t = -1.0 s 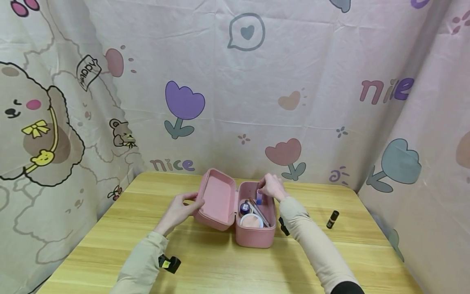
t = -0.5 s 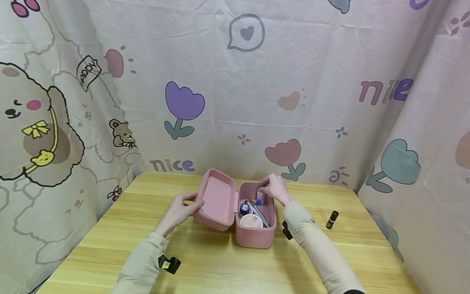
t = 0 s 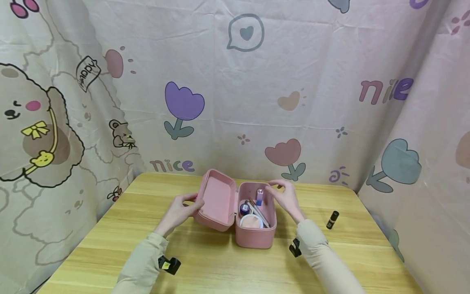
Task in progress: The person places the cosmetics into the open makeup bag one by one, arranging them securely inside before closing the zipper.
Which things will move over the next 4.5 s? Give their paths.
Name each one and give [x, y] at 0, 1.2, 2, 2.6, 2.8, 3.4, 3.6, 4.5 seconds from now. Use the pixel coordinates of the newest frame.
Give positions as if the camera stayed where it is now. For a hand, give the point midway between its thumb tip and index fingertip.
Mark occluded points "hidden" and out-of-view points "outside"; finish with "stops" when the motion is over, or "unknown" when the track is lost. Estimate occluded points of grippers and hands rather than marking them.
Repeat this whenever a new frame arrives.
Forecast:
black lipstick tube: [333, 220] hidden [332, 220] [333, 219] [332, 219] [322, 213] [317, 209] [295, 192]
right hand: [264, 187] [325, 194] [330, 212] [332, 213] [332, 212] [326, 206] [322, 203] [301, 188]

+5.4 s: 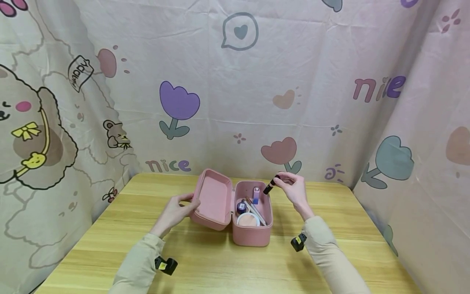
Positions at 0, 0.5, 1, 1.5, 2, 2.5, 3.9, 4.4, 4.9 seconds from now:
black lipstick tube: [271, 185] [265, 189] [262, 195] [262, 200] stops
right hand: [273, 178] [264, 183] [258, 190] [256, 194] [256, 197] [256, 195] [270, 205] [269, 211] [268, 212]

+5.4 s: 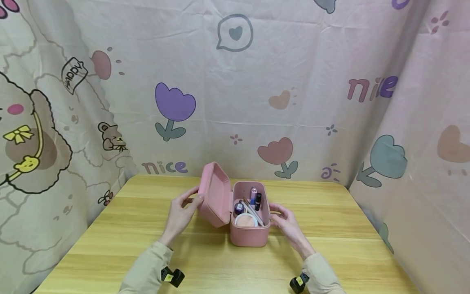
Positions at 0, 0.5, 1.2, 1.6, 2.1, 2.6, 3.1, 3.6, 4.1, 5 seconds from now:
pink makeup case: [236, 208] [242, 208] [244, 207] [248, 207] stops
left hand: [196, 192] [209, 192] [223, 196] [220, 200] [221, 212] [226, 215] [225, 214] [225, 214] [223, 218] [224, 232]
right hand: [266, 213] [265, 212] [268, 205] [271, 203] [266, 206] [263, 209] [258, 213] stops

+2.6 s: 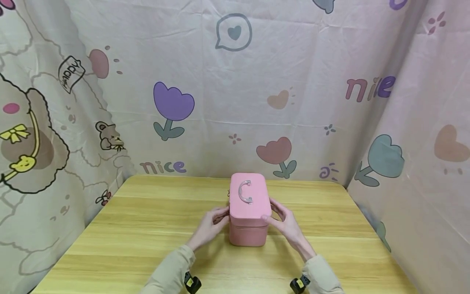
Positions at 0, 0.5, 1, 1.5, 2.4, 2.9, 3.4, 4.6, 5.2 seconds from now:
left hand: [225, 214] [224, 214] [224, 214] [222, 217] [223, 232] [227, 235] [238, 238] [250, 238] [243, 231]

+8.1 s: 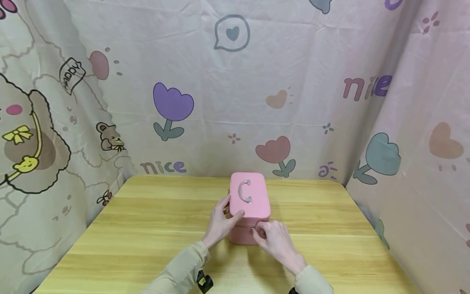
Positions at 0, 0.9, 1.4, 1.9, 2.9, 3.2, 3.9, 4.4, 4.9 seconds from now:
right hand: [252, 237] [267, 234] [265, 235] [254, 239] [253, 239] [259, 234] [250, 236] [243, 235] [243, 235]

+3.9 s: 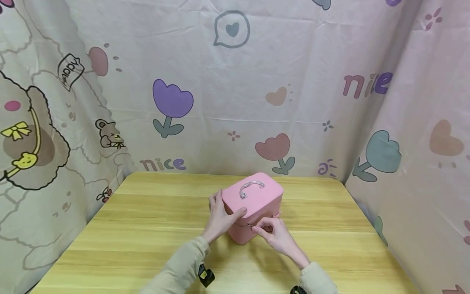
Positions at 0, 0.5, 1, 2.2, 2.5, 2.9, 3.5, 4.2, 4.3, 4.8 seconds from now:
right hand: [249, 233] [242, 232] [243, 232] [277, 224] [276, 223] [274, 224] [267, 226] [269, 228] [272, 228] [280, 225]

